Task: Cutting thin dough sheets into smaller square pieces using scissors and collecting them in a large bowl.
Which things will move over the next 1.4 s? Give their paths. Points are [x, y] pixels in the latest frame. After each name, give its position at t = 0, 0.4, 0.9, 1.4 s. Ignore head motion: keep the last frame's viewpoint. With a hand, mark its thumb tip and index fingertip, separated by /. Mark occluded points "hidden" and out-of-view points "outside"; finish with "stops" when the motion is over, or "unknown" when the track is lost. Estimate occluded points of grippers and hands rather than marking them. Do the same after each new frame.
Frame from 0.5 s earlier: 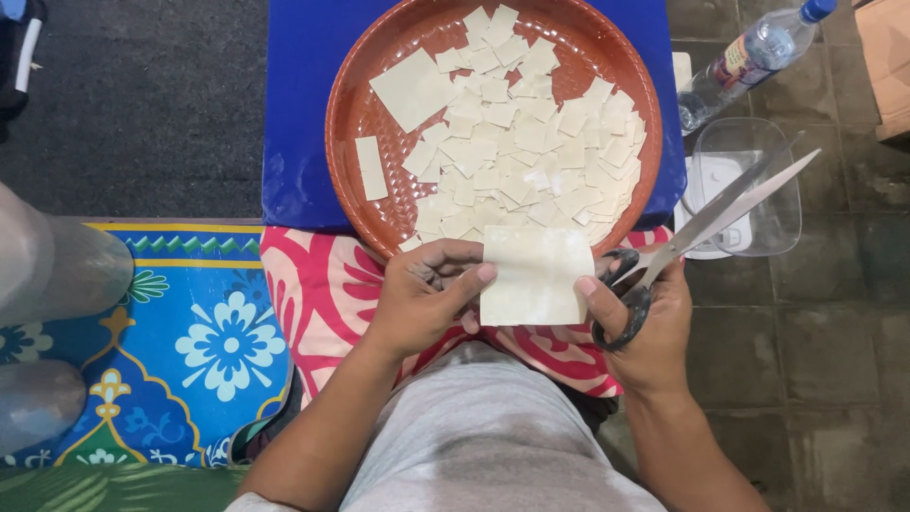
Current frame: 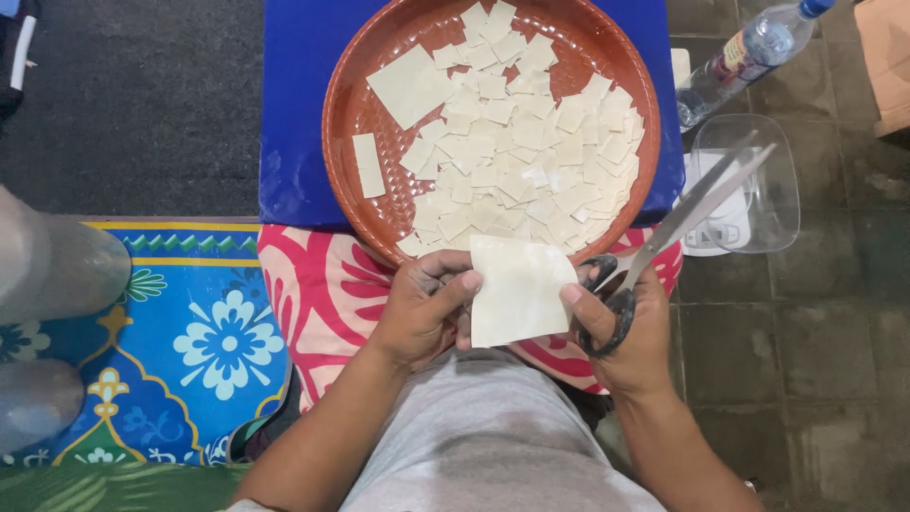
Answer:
large square dough sheet: [520, 290] [523, 293] [529, 290] [518, 267]
black-handled scissors: [643, 257] [646, 257] [606, 244] [611, 229]
left hand: [471, 279]/[481, 268] [468, 286]/[479, 270] [499, 296]/[504, 274] [475, 243]/[508, 217]
right hand: [569, 293]/[603, 277] [575, 286]/[602, 279] [548, 278]/[567, 277] [552, 253]/[571, 251]

